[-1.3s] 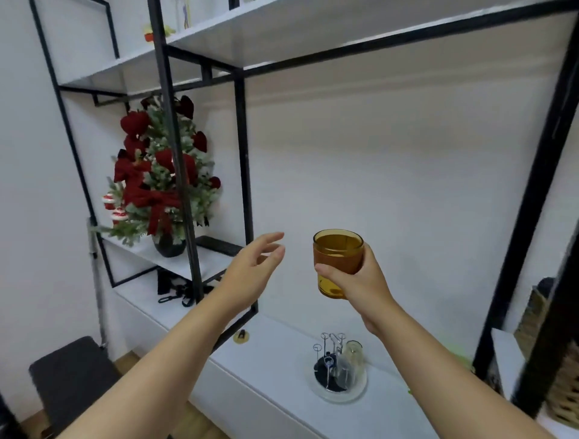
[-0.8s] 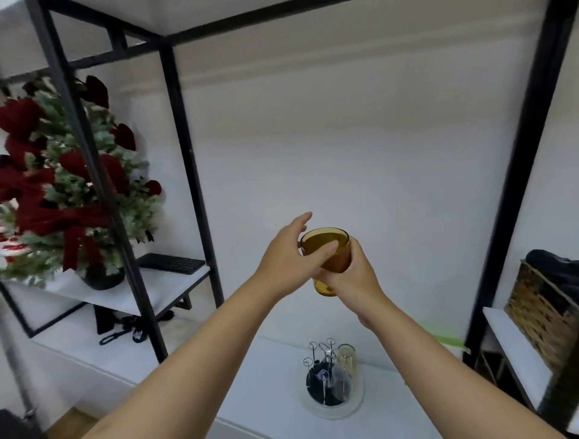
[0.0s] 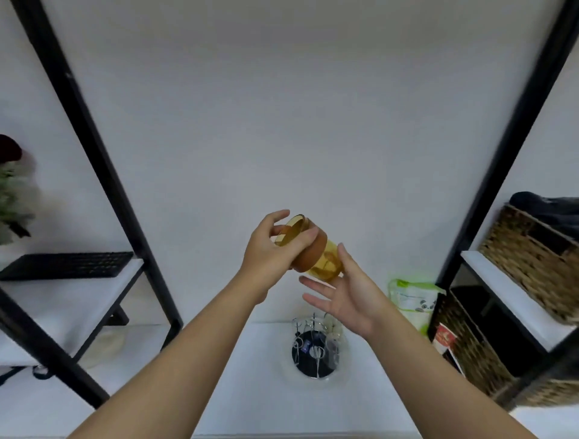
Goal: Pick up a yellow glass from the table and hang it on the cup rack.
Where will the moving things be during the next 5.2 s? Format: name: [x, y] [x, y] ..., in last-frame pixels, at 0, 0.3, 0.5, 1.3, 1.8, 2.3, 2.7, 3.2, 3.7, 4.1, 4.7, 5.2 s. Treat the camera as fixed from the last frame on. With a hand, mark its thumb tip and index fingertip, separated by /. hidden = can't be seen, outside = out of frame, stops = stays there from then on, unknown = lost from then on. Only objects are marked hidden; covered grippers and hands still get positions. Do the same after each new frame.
yellow glass with brown sleeve: [310, 248] [314, 284] [319, 308] [321, 345] [318, 346] [316, 352] [315, 357] [315, 359] [314, 362] [311, 359] [306, 356] [306, 353]
left hand: [315, 227]/[292, 208] [307, 273]/[298, 252] [313, 308]/[306, 285] [335, 363]/[314, 335] [331, 364]/[310, 339] [327, 368]/[308, 345] [326, 372]/[307, 351] [325, 373]/[307, 353] [324, 377]/[307, 354] [318, 376]/[304, 350] [304, 373]/[292, 345] [318, 366]/[309, 340]
right hand: [334, 245]/[314, 254] [330, 277]/[323, 279] [332, 301]/[335, 295] [316, 347]/[319, 319] [312, 350]/[314, 321] [308, 361]/[313, 328] [327, 369]/[324, 329] [331, 361]/[330, 335] [330, 360]/[329, 335] [328, 362]/[327, 337] [326, 363]/[332, 336] [324, 377]/[328, 339]

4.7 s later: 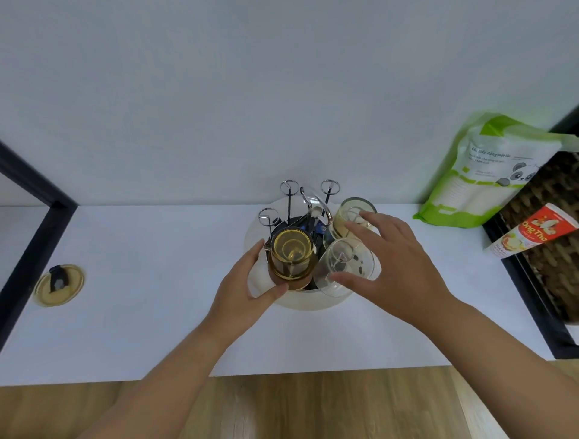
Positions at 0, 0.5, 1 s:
yellow glass with brown sleeve: [291, 257] [292, 255] [279, 245]
left hand: [287, 285]/[265, 238] [319, 279]/[299, 230] [301, 272]/[284, 221]
right hand: [335, 274]/[347, 222] [329, 298]/[339, 228] [313, 298]/[328, 237]

